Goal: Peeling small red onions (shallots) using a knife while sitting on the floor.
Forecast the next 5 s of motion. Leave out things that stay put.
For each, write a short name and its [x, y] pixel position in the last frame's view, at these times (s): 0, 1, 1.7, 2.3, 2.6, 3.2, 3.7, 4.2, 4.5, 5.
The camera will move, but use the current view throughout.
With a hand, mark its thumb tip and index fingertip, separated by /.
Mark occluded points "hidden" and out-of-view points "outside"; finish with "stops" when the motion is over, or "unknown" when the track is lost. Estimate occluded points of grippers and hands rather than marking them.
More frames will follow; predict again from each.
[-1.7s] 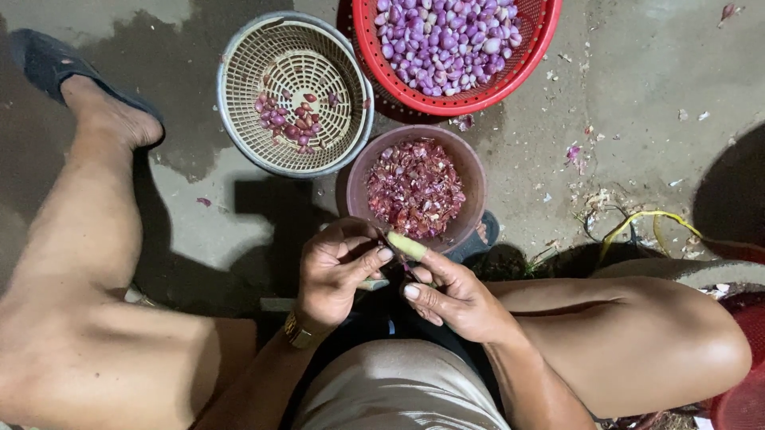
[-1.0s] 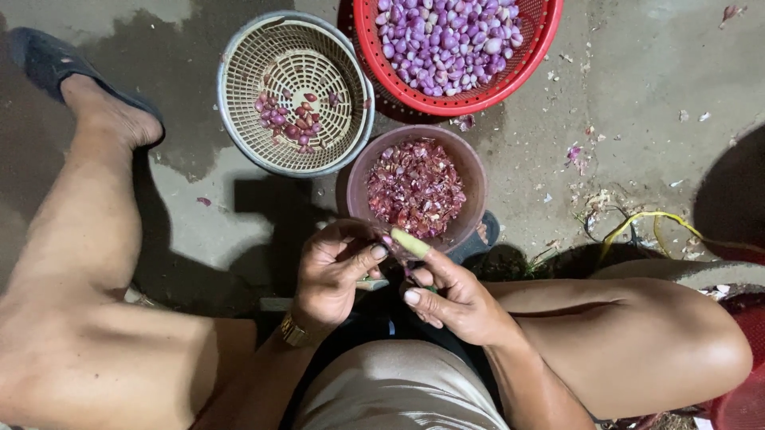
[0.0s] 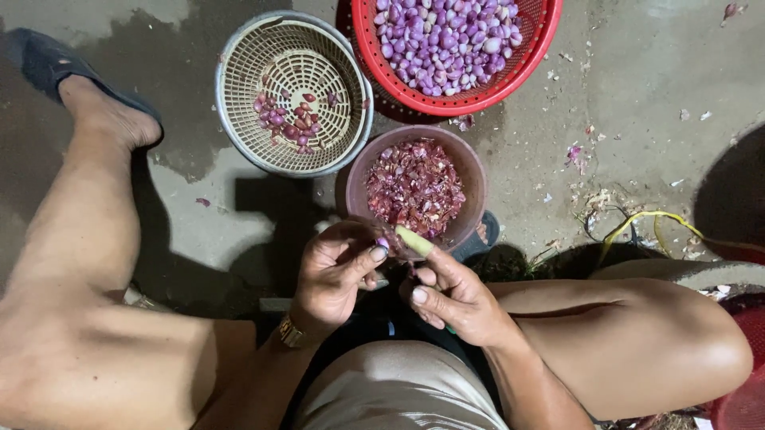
green-handled knife: [415, 275] [421, 272] [414, 272] [432, 253] [441, 252] [426, 237] [406, 257] [414, 285] [395, 279] [401, 269]
small purple shallot: [382, 242] [390, 247] [387, 245] [385, 213] hidden hidden hidden hidden hidden hidden
plump purple shallot: hidden hidden hidden hidden hidden hidden hidden [365, 245] [366, 243] [381, 244]
left hand: [381, 249]/[377, 237] [386, 251]/[383, 241] [391, 253]/[381, 239] [373, 215]/[379, 201] [360, 96]/[349, 70] [292, 140]/[298, 131] [327, 145]/[317, 125] [369, 259]/[363, 235] [363, 256]/[357, 229] [386, 255]/[372, 240]
right hand: [415, 293]/[410, 231] [418, 278]/[409, 228] [415, 282]/[404, 233] [425, 245]/[426, 198] [417, 241]/[411, 238] [399, 239]/[396, 243] [392, 257]/[394, 203] [412, 278]/[396, 237] [400, 295]/[385, 240] [402, 278]/[388, 233]

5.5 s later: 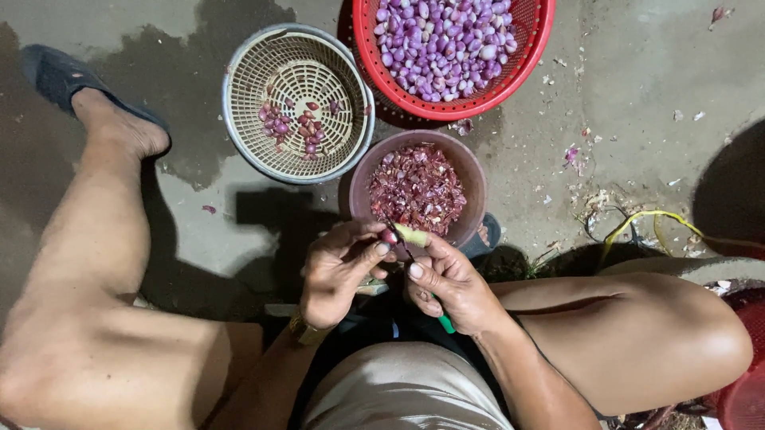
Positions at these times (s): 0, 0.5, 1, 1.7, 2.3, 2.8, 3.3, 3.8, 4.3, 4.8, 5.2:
left hand: [386, 242]/[381, 226] [378, 249]/[373, 222] [378, 251]/[375, 226] [379, 250]/[376, 221] [388, 262]/[379, 245] [369, 246]/[371, 227] [376, 252]/[373, 232] [377, 251]/[377, 236] [376, 248]/[375, 219] [386, 253]/[381, 226] [388, 255]/[380, 232]
right hand: [413, 267]/[400, 231] [424, 262]/[414, 220] [421, 277]/[407, 234] [414, 283]/[403, 224] [417, 280]/[403, 232] [421, 280]/[412, 231] [418, 279]/[408, 229] [416, 282]/[403, 233] [415, 274]/[408, 224] [411, 290]/[398, 224] [419, 273]/[410, 229]

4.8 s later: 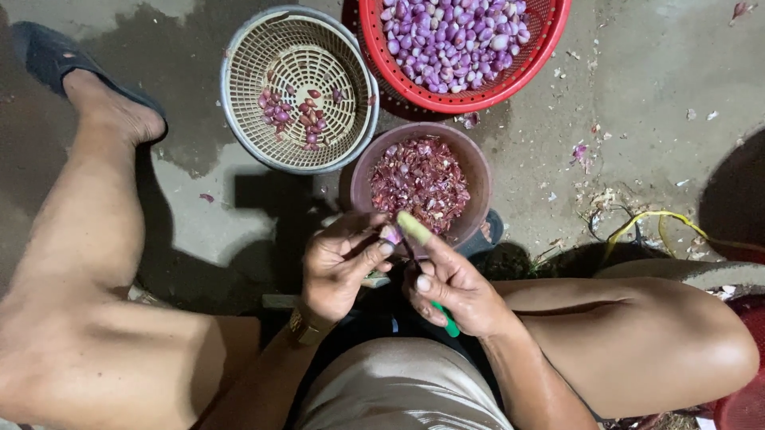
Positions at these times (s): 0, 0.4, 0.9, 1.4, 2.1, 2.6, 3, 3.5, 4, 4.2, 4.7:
green-handled knife: [423, 274] [429, 268] [424, 272] [435, 252] [450, 241] [405, 236] [417, 250] [419, 267] [420, 269] [418, 272] [424, 261]
small pale purple shallot: hidden hidden hidden hidden hidden hidden hidden [380, 219] [392, 234] [389, 234] [383, 228]
left hand: [389, 247]/[385, 219] [391, 249]/[384, 225] [397, 251]/[383, 240] [384, 234]/[380, 220] [299, 101]/[303, 101] [295, 143]/[302, 140] [312, 131]/[315, 122] [374, 223]/[373, 208] [383, 237]/[380, 224] [385, 235]/[380, 225] [383, 239]/[380, 219]
right hand: [415, 286]/[402, 218] [423, 269]/[415, 224] [421, 277]/[412, 231] [431, 253]/[428, 207] [430, 236]/[413, 230] [397, 248]/[394, 200] [399, 250]/[397, 195] [418, 267]/[408, 211] [424, 268]/[409, 221] [419, 271]/[406, 226] [422, 260]/[414, 212]

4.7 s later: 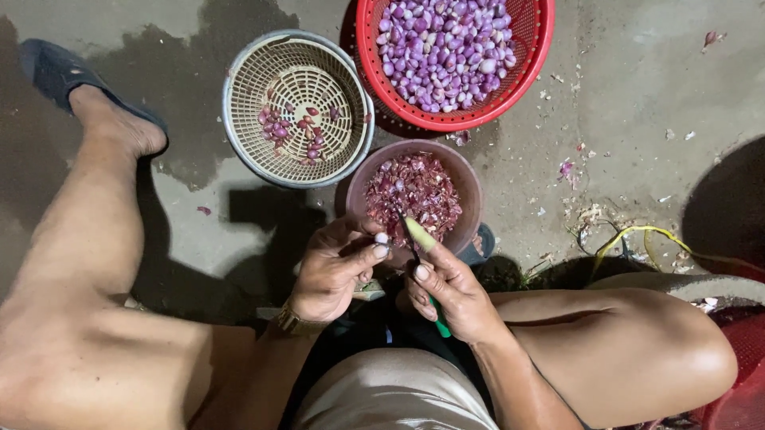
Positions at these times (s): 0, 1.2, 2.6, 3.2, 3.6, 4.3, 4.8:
green-handled knife: [422, 271] [410, 280] [438, 260] [421, 258] [419, 268] [421, 276] [403, 284]
small pale purple shallot: [381, 239] [382, 248] [394, 184] hidden hidden hidden hidden
small purple shallot: hidden hidden hidden hidden hidden [369, 228] [374, 248]
left hand: [382, 249]/[378, 230] [388, 254]/[380, 245] [392, 172]/[393, 168] [309, 158]/[311, 151] [312, 162]/[306, 146] [368, 237]/[367, 212] [382, 259]/[375, 238]
right hand: [420, 270]/[411, 223] [410, 295]/[402, 242] [432, 249]/[434, 210] [412, 258]/[417, 209] [407, 256]/[404, 214] [414, 274]/[409, 224] [406, 302]/[400, 244]

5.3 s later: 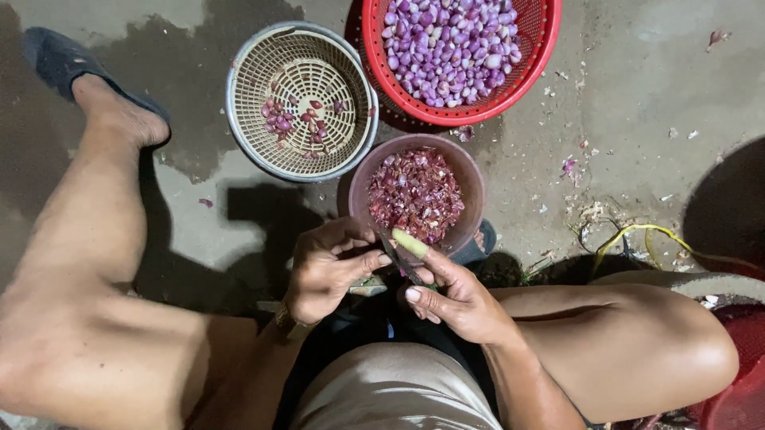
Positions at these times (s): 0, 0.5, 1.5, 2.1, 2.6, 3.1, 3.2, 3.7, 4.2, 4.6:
green-handled knife: [408, 274] [431, 267] [424, 275] [427, 275] [413, 275] [421, 275] [426, 275] [421, 277] [428, 280] [413, 275]
small purple shallot: [379, 246] [384, 235] [394, 239] [385, 239] [388, 245] [392, 242] [392, 240] [393, 244] [394, 247] [389, 244]
left hand: [390, 249]/[377, 236] [382, 239]/[391, 223] [383, 245]/[386, 226] [385, 250]/[381, 222] [394, 253]/[380, 238] [391, 253]/[388, 226] [387, 252]/[386, 227] [392, 256]/[390, 236] [391, 250]/[392, 233] [394, 256]/[381, 241]
right hand: [411, 293]/[403, 238] [423, 271]/[422, 212] [420, 284]/[413, 235] [423, 282]/[418, 226] [417, 291]/[405, 241] [420, 282]/[411, 236] [423, 283]/[417, 237] [414, 291]/[408, 218] [425, 291]/[416, 240] [415, 289]/[409, 238]

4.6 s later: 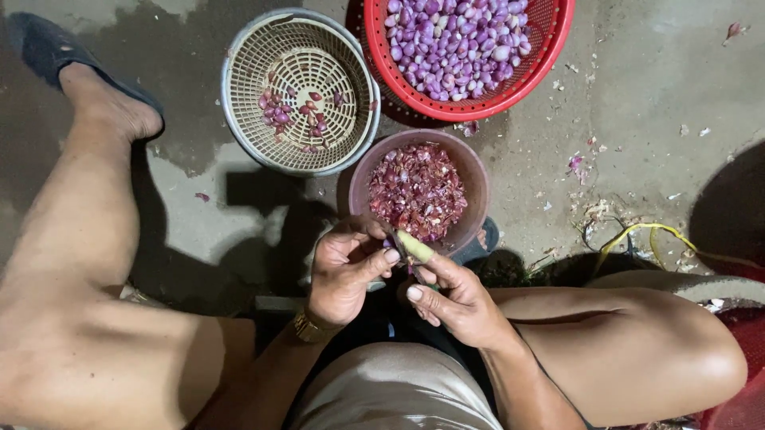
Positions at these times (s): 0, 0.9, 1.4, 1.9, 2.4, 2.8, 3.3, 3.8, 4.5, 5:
green-handled knife: [414, 276] [429, 274] [450, 254] [440, 250] [431, 251] [426, 261] [404, 275] [407, 272] [408, 273] [417, 273]
small purple shallot: [388, 244] [397, 241] [394, 216] hidden hidden hidden hidden hidden hidden hidden
small reddish shallot: hidden hidden hidden hidden hidden [378, 183] [376, 246] [386, 249] [383, 244] [393, 248]
left hand: [394, 256]/[381, 241] [391, 250]/[390, 232] [386, 214]/[387, 204] [308, 138]/[313, 136] [312, 124]/[319, 116] [380, 185]/[374, 161] [381, 257]/[378, 241] [391, 256]/[381, 244] [386, 248]/[379, 236] [399, 253]/[387, 237]
right hand: [415, 290]/[409, 238] [423, 281]/[419, 230] [443, 247]/[451, 198] [432, 236]/[431, 214] [423, 246]/[424, 199] [421, 259]/[418, 211] [408, 298]/[402, 236] [412, 293]/[403, 240] [413, 298]/[408, 239] [417, 286]/[407, 237]

